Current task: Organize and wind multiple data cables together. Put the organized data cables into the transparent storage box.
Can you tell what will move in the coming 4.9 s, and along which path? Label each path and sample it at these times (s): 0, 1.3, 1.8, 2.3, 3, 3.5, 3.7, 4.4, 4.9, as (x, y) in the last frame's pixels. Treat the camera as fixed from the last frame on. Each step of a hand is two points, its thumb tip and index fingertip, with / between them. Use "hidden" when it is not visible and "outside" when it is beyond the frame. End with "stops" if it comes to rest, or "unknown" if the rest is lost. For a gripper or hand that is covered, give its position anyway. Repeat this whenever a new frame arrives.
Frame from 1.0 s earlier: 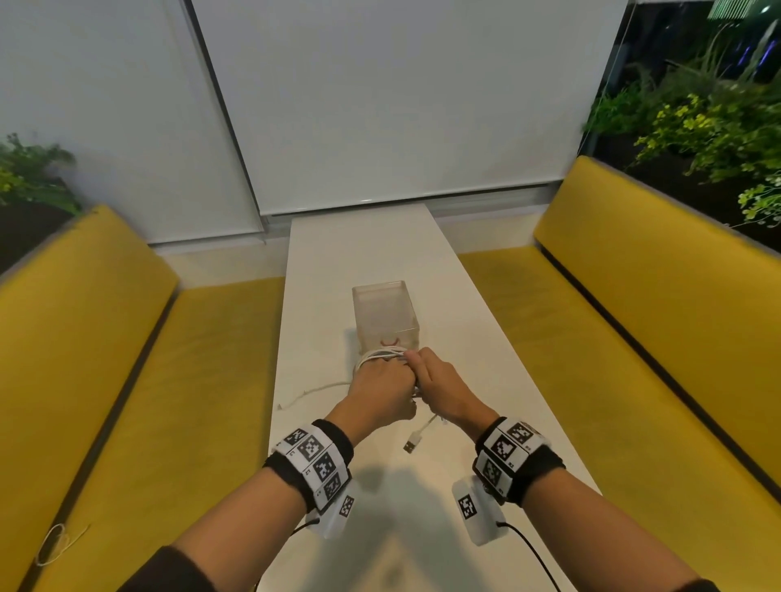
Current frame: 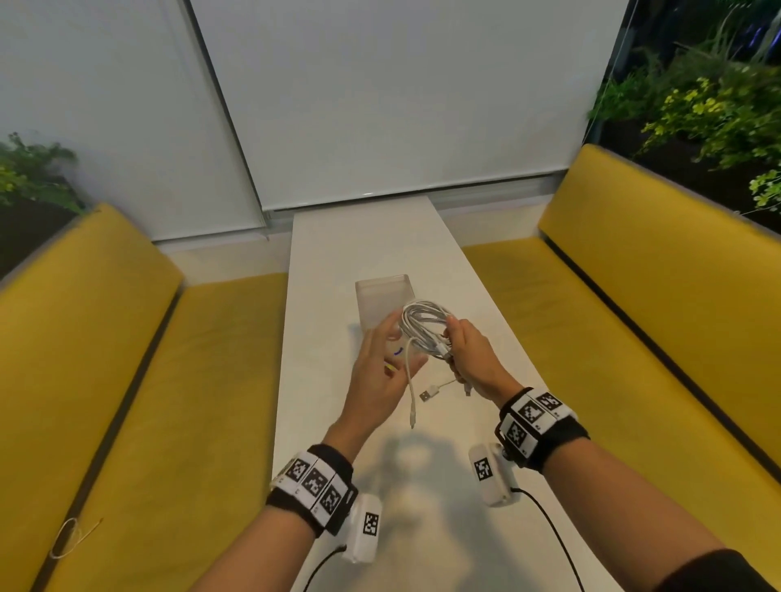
coiled bundle of white data cables: (427, 330) (406, 368) (397, 377) (402, 376) (396, 379) (380, 371) (364, 362) (363, 361) (365, 354)
left hand: (423, 356)/(404, 313) (423, 394)/(425, 368) (416, 398)/(417, 370) (432, 384)/(425, 367) (419, 394)/(409, 375) (402, 383)/(395, 367) (384, 370)/(376, 359) (383, 369)/(375, 360) (383, 366)/(375, 353)
right hand: (451, 314)/(446, 339) (411, 347)/(406, 347) (392, 343)/(402, 355) (394, 336)/(391, 342) (406, 343)/(397, 355) (420, 328)/(390, 351) (407, 348)/(401, 352) (386, 333)/(389, 343) (390, 338)/(391, 343)

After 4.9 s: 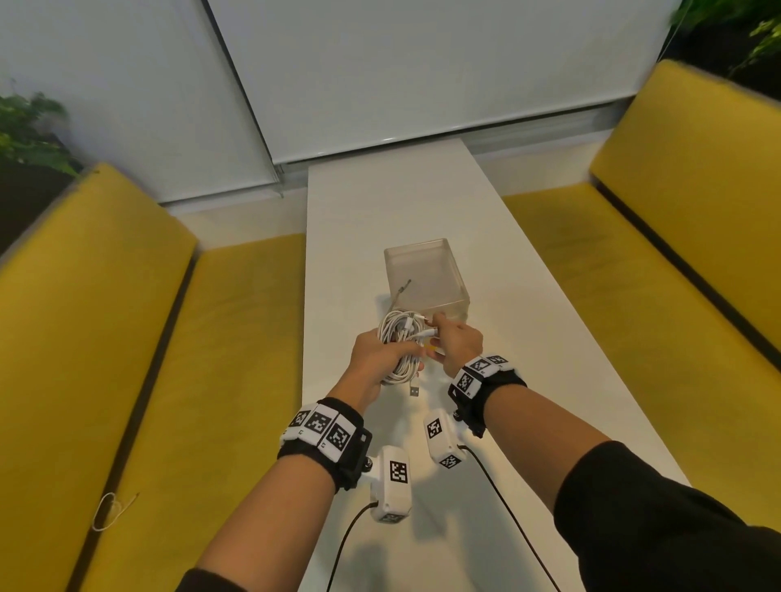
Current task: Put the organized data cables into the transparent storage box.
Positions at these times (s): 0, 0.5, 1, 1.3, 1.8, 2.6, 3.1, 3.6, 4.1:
coiled bundle of white data cables: (402, 344) (420, 330) (441, 321) (446, 323) (456, 325) (441, 316) (438, 320) (440, 310) (440, 312)
clear storage box drawer with red handle: (428, 294) (443, 329) (450, 335) (445, 336) (446, 334) (445, 328) (445, 324) stops
left hand: (424, 359)/(414, 342) (439, 349)/(423, 328) (426, 336)/(421, 307) (439, 340)/(448, 317) (463, 335)/(453, 320) (461, 339)/(459, 321) (461, 347)/(449, 355) (450, 331)/(447, 324) (449, 331)/(430, 328)
right hand: (430, 320)/(430, 325) (448, 362)/(447, 362) (445, 373)/(446, 372) (447, 376)/(447, 373) (443, 364)/(440, 358) (447, 365)/(442, 355) (451, 359)/(448, 354) (445, 353)/(442, 350) (445, 352)/(442, 352)

